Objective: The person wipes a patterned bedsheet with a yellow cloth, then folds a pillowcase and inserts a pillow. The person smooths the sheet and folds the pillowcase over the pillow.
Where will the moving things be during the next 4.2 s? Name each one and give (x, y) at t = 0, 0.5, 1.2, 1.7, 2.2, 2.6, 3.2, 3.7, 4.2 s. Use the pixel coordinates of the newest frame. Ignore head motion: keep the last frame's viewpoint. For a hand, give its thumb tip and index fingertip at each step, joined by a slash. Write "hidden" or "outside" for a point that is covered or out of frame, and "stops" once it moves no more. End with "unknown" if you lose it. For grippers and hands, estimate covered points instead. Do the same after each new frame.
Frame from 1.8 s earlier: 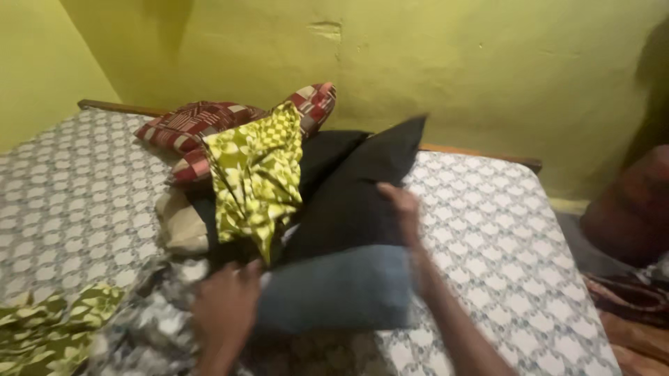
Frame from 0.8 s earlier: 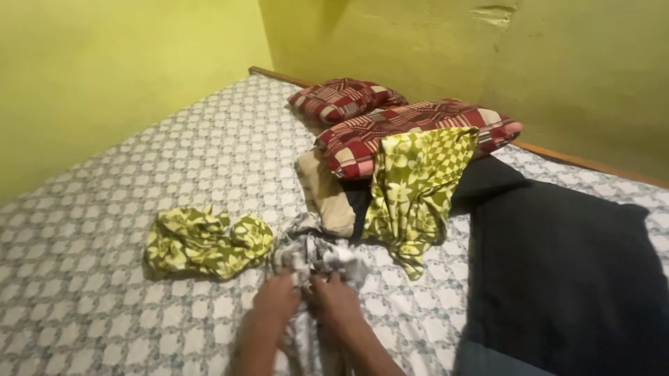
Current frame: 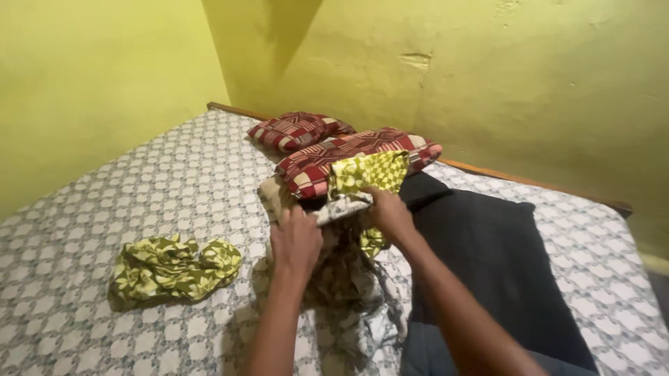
black pillow with blue end: (486, 292) (486, 292) (486, 292) (486, 292) (464, 308) (462, 343) stops
white patterned pillowcase: (345, 225) (439, 218) (480, 230) (612, 257) (547, 312) outside (512, 274) (477, 226) (504, 256)
crumpled white patterned cloth: (355, 303) (384, 326) (405, 317) (273, 286) (253, 298) (253, 298) hidden hidden hidden
left hand: (314, 230)/(311, 227) (409, 181)/(393, 148) (468, 185)/(441, 155) (321, 277)/(314, 274) (455, 290)/(416, 284) (429, 326)/(414, 317) (494, 285)/(479, 255) (480, 248)/(460, 238) (459, 212)/(456, 204)
right hand: (371, 214)/(366, 191) (465, 191)/(466, 174) (544, 168)/(525, 164) (644, 226)/(652, 229) (551, 326)/(562, 318) outside (528, 245)/(527, 228) (511, 232)/(513, 231) (597, 227)/(599, 231)

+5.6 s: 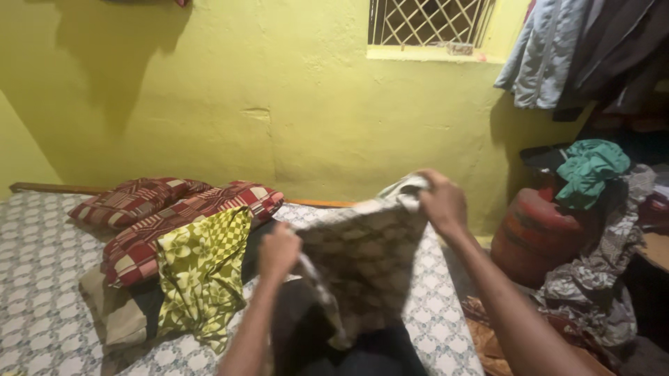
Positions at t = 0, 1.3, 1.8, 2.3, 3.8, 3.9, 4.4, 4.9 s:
white patterned pillowcase: (361, 261) (340, 221) (329, 161) (334, 243) (330, 237) (327, 237) (329, 241) (320, 244)
left hand: (292, 238)/(290, 230) (281, 127)/(285, 131) (282, 188)/(284, 183) (272, 288)/(273, 280) (272, 310)/(267, 304) (270, 304)/(266, 304) (271, 294)/(267, 294) (269, 290)/(273, 285)
right hand: (427, 192)/(423, 174) (395, 145)/(389, 148) (390, 163)/(385, 165) (390, 270)/(390, 269) (380, 282)/(377, 260) (356, 279)/(351, 262) (290, 297)/(296, 295) (303, 285)/(305, 285)

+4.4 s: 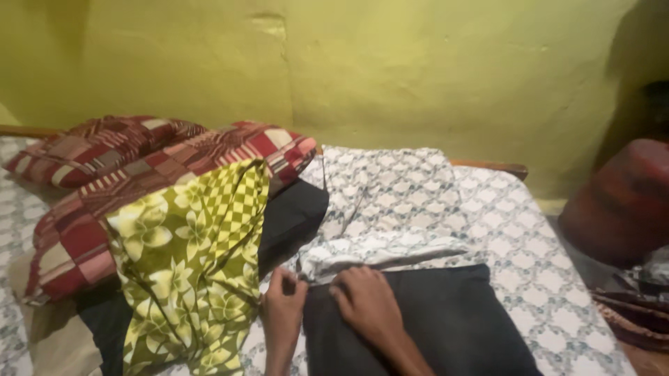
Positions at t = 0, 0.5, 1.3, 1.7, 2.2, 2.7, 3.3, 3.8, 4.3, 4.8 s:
black pillow with blue end: (429, 329) (429, 329) (429, 329) (429, 329) (429, 329) (429, 329) (429, 329) (429, 329) (415, 352) (416, 362)
white patterned pillowcase: (387, 209) (379, 214) (383, 218) (379, 217) (379, 219) (380, 214) (385, 226) (389, 228) (397, 225) (400, 227)
left hand: (301, 286)/(295, 284) (300, 283)/(304, 274) (313, 276)/(310, 272) (293, 287)/(287, 268) (300, 306)/(306, 286) (319, 291)/(317, 284) (343, 338)/(343, 342) (344, 333)/(329, 313) (498, 279)/(488, 274) (468, 288)/(463, 278)
right hand: (332, 295)/(340, 290) (354, 280)/(357, 279) (343, 247)/(349, 249) (342, 276)/(348, 267) (351, 280)/(346, 267) (370, 267)/(359, 250) (453, 261)/(445, 251) (488, 259)/(476, 243) (496, 267)/(491, 251) (509, 300)/(505, 294)

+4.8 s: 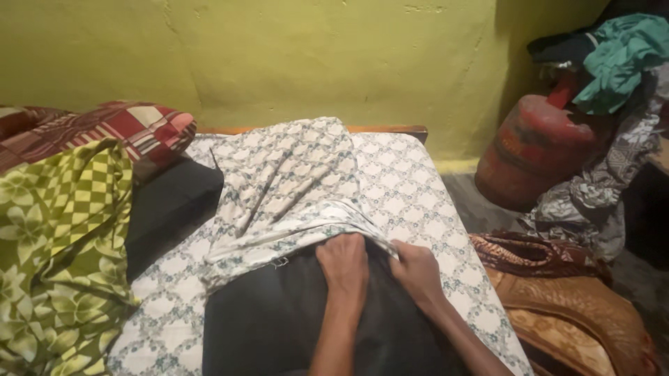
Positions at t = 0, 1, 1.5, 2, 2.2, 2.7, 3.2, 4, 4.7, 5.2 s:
black pillow with blue end: (314, 324) (321, 368) (331, 363) (348, 364) (352, 362) (374, 349) (339, 371) outside outside (335, 372)
white patterned pillowcase: (293, 196) (272, 204) (266, 217) (268, 237) (278, 236) (271, 246) (274, 224) (288, 236) (283, 240) (272, 236)
left hand: (360, 247)/(357, 238) (196, 317)/(196, 303) (252, 373)/(243, 364) (195, 373)/(201, 356) (199, 361)/(198, 340) outside/(254, 341) (385, 236)/(372, 225) (397, 237)/(377, 211) (397, 312)/(382, 302) (337, 211)/(337, 212)
right hand: (396, 252)/(393, 247) (217, 338)/(233, 312) (240, 308)/(258, 304) (266, 297)/(272, 295) (276, 301)/(284, 282) (265, 294)/(271, 280) (351, 280)/(360, 270) (389, 286)/(390, 279) (366, 282)/(387, 265) (355, 294)/(365, 265)

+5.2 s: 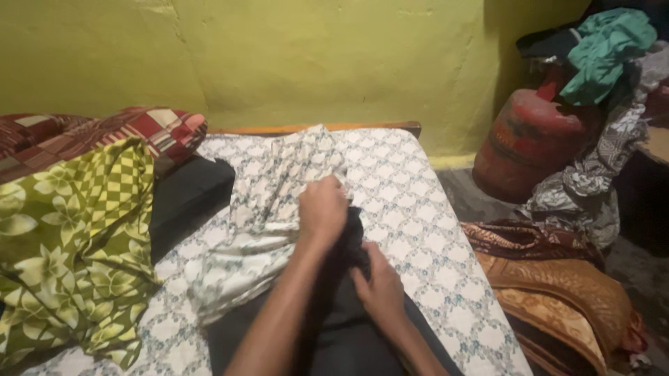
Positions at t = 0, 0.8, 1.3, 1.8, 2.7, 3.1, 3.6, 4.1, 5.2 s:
black pillow with blue end: (334, 324) (330, 322) (317, 317) (314, 336) (321, 339) (321, 345) (309, 333) (311, 333) (301, 337)
white patterned pillowcase: (277, 214) (300, 178) (310, 184) (304, 176) (307, 180) (285, 191) (300, 173) (292, 172) (281, 175)
left hand: (335, 191)/(335, 192) (337, 186)/(340, 184) (302, 164)/(300, 164) (319, 210)/(313, 184) (284, 177)/(284, 177) (230, 155)/(237, 157) (268, 192)/(275, 183) (265, 200)/(236, 202) (288, 198)/(288, 184)
right hand: (353, 264)/(361, 238) (320, 246)/(317, 232) (309, 258)/(298, 237) (295, 276)/(298, 258) (288, 288)/(267, 241) (290, 300)/(261, 240) (284, 254)/(296, 216) (279, 269)/(281, 229) (262, 272)/(267, 232)

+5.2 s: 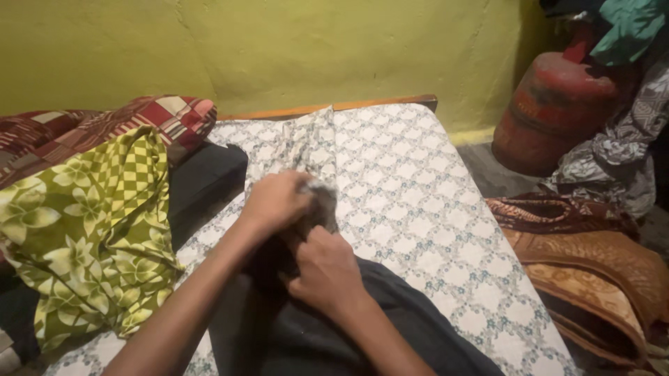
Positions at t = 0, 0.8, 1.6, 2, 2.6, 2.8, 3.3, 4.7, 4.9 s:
black pillow with blue end: (329, 329) (326, 307) (321, 350) (295, 354) stops
white patterned pillowcase: (298, 162) (283, 170) (220, 172) (279, 206) (267, 187) (264, 171) (156, 83) (269, 37) (281, 116)
left hand: (306, 186)/(306, 171) (258, 136)/(242, 152) (62, 60)/(78, 62) (285, 157)/(295, 151) (272, 229)/(272, 182) (240, 118)/(237, 86) outside outside (223, 148)/(229, 132)
right hand: (284, 262)/(286, 222) (337, 224)/(339, 214) (342, 257)/(348, 232) (327, 231)/(331, 210) (289, 209)/(290, 194) (267, 137)/(280, 107) (152, 175)/(190, 126) outside (371, 103)/(362, 91)

